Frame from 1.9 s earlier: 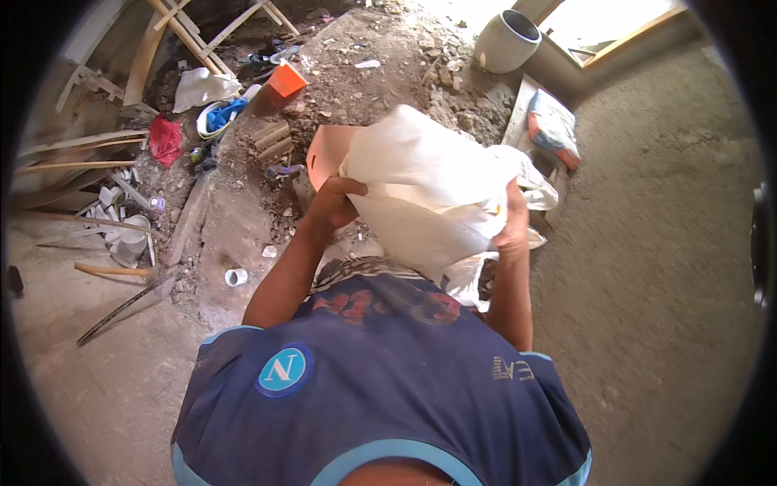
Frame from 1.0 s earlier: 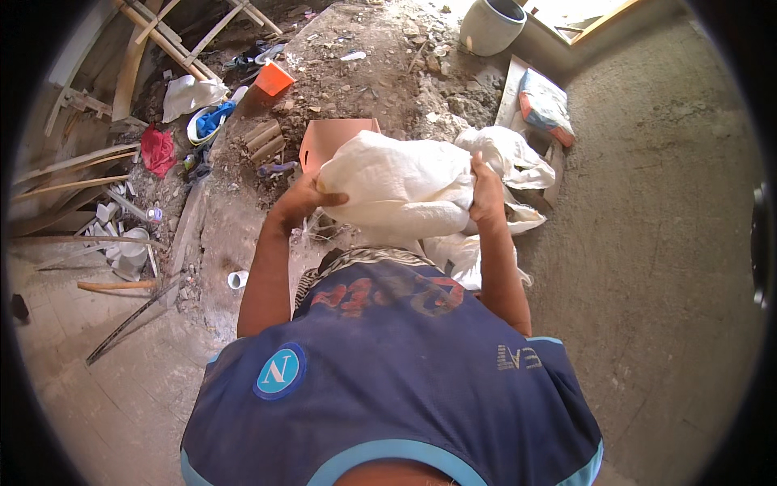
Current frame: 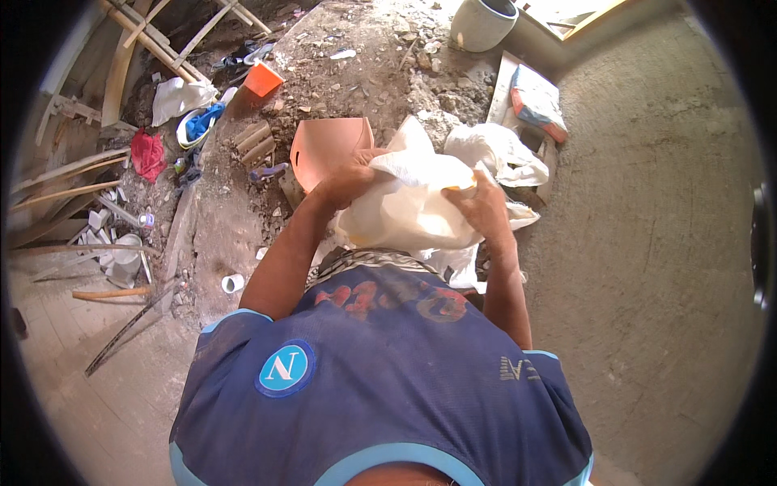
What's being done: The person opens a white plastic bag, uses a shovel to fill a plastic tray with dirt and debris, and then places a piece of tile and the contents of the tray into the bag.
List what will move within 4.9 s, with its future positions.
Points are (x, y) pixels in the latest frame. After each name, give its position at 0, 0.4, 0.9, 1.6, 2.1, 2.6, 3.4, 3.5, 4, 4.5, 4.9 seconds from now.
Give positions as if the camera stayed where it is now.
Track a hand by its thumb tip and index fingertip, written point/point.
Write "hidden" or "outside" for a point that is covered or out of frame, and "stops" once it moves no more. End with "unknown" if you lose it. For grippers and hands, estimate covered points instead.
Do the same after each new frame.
empty white woven sack: (407, 200) (469, 197) (492, 180) (456, 80) (455, 121) (425, 135) stops
blue-handled hoe (shovel): (271, 171) (271, 171) (275, 166) (273, 168) (275, 169) (277, 165) (268, 175) (268, 176) (272, 179) (253, 180) (253, 180)
orange plastic scoop tray: (330, 149) (330, 149) (330, 149) (330, 149) (330, 149) (333, 127) (338, 85) (349, 91) (359, 230) (365, 277) (363, 283)
left hand: (400, 176)/(409, 164) (298, 157)/(279, 138) (264, 176)/(251, 177) (259, 184)/(251, 193) (259, 189)/(252, 195) (259, 183)/(249, 188) (257, 185)/(251, 191) (256, 183)/(250, 189) (257, 191)/(248, 198) (322, 284)/(314, 286) (318, 288)/(315, 294)
right hand: (452, 191)/(469, 174) (534, 196)/(532, 195) (537, 153)/(532, 155) (492, 71)/(494, 65) (491, 119)/(505, 126) (380, 169)/(390, 169) (412, 110)/(414, 115) (422, 115)/(425, 120) (416, 236)/(415, 240) (405, 260)/(408, 265) (400, 264)/(405, 272)

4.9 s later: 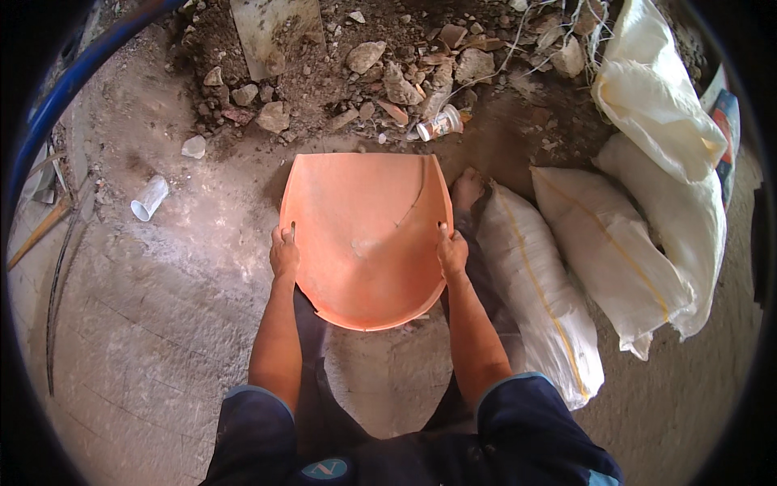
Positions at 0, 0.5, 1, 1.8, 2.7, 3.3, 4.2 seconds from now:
blue-handled hoe (shovel): (85, 63) (85, 63) (85, 63) (183, 161) hidden (563, 160) (442, 185)
orange plastic scoop tray: (367, 239) (369, 212) (375, 189) (348, 213) stops
left hand: (285, 229)/(280, 227) (282, 196)/(288, 204) (282, 163)/(284, 172) (112, 479)/(130, 451) (486, 349)/(490, 327) (421, 358)/(422, 349) (392, 368)/(392, 359)
right hand: (443, 227)/(443, 237) (457, 193)/(448, 208) (461, 146)/(466, 153) (169, 30)/(200, 54) unknown

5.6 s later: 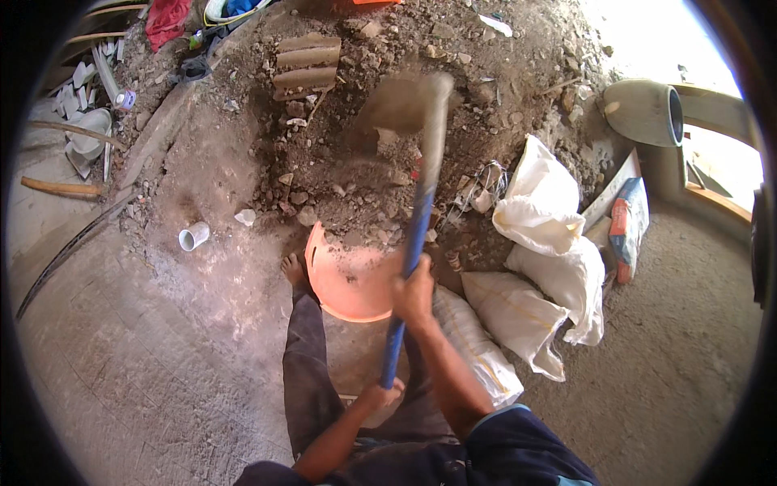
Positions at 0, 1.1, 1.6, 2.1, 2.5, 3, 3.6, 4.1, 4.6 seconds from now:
blue-handled hoe (shovel): (420, 225) (374, 279) (428, 173) (390, 236) (381, 300) (439, 160) (369, 269) (422, 158) (367, 216)
broken corrugated tile piece: hidden (374, 147) (374, 147) (354, 184) (329, 272) (317, 289) stops
left hand: (397, 392)/(399, 390) (371, 432)/(370, 431) (403, 279)/(404, 277) (374, 392)/(370, 390) (364, 451)/(362, 447) (403, 263)/(404, 264) (362, 418)/(361, 417) (389, 266)/(389, 265) (366, 358)/(363, 356)
right hand: (397, 270)/(414, 257) (358, 312)/(372, 301) (433, 140)/(449, 138) (379, 255)/(391, 249) (366, 326)/(379, 318) (443, 127)/(460, 125) (355, 297)/(369, 287) (429, 128)/(433, 132) (360, 217)/(376, 208)

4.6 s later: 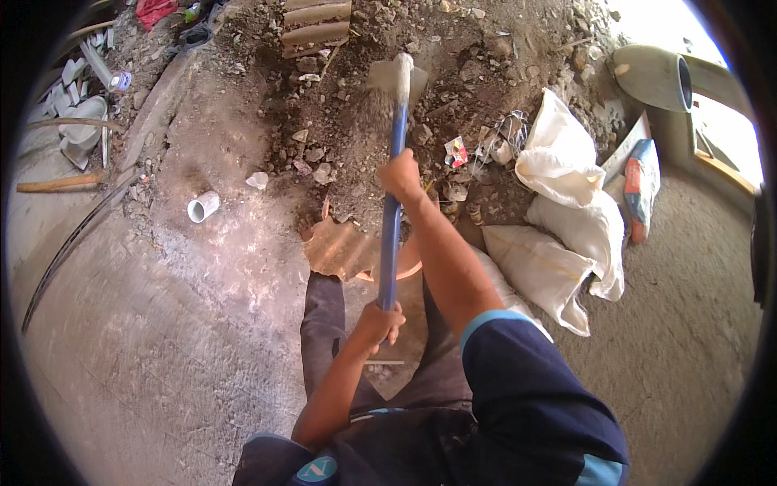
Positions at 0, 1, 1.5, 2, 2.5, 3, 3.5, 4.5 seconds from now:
blue-handled hoe (shovel): (396, 164) (399, 94) (425, 190) (412, 96) (446, 112) (391, 143) (435, 88) (430, 177)
left hand: (402, 314)/(398, 312) (396, 213)/(395, 212) (403, 335)/(403, 335) (401, 217)/(401, 219) (418, 248)/(414, 252) (414, 289)/(414, 285) (403, 225)/(398, 227) (404, 322)/(400, 325)
right hand: (387, 167)/(401, 158) (395, 63)/(414, 59) (409, 213)/(421, 201) (400, 92)/(414, 88) (425, 130)/(440, 120) (385, 159)/(397, 148) (417, 101)/(429, 91) (410, 210)/(419, 200)

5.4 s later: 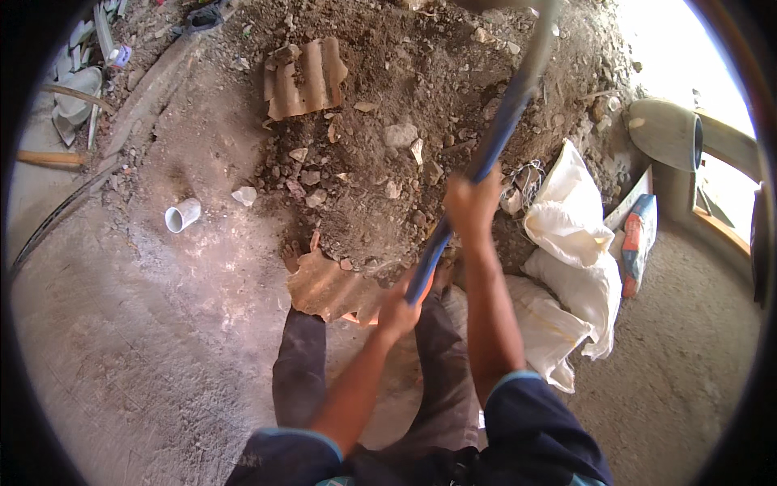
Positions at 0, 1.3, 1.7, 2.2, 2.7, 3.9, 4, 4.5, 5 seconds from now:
blue-handled hoe (shovel): (489, 152) (445, 157) (435, 220) (413, 125) (430, 236) (495, 127) (481, 151) (410, 266) (435, 132)
left hand: (414, 298)/(413, 291) (407, 309)/(404, 315) (401, 378)/(400, 379) (396, 307)/(394, 305) (393, 396)/(388, 399) (431, 275)/(432, 267) (439, 285)/(440, 277) (378, 421)/(378, 424) (389, 280)/(388, 276)
right hand: (461, 175)/(474, 164) (429, 170)/(438, 168) (416, 264)/(429, 251) (401, 129)/(420, 120) (410, 272)/(424, 261) (478, 132)/(495, 126) (478, 144)/(491, 140) (392, 301)/(404, 293) (430, 121)/(449, 118)

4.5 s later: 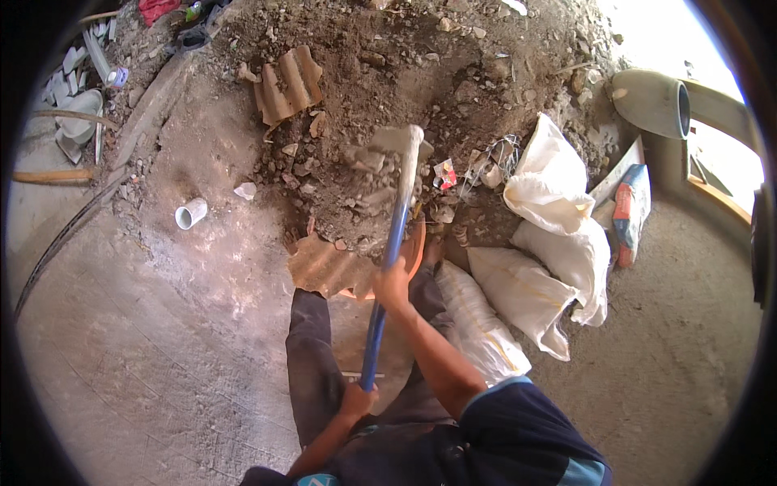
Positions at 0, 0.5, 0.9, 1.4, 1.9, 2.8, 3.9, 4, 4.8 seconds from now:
blue-handled hoe (shovel): (395, 239) (403, 119) (392, 184) (415, 169) (348, 204) (423, 144) (392, 157) (393, 167) (362, 307)
left hand: (375, 387)/(376, 390) (374, 252)/(373, 249) (389, 333)/(388, 340) (381, 313)/(373, 316) (388, 352)/(386, 348) (397, 279)/(397, 279) (398, 302)/(395, 303) (398, 312)/(394, 314) (320, 432)/(317, 433)
right hand: (379, 272)/(390, 265) (398, 110)/(415, 105) (381, 195)/(397, 186) (395, 186)/(409, 173) (345, 214)/(356, 201) (409, 138)/(426, 134) (388, 158)/(403, 150) (385, 169)/(402, 160) (346, 312)/(361, 306)

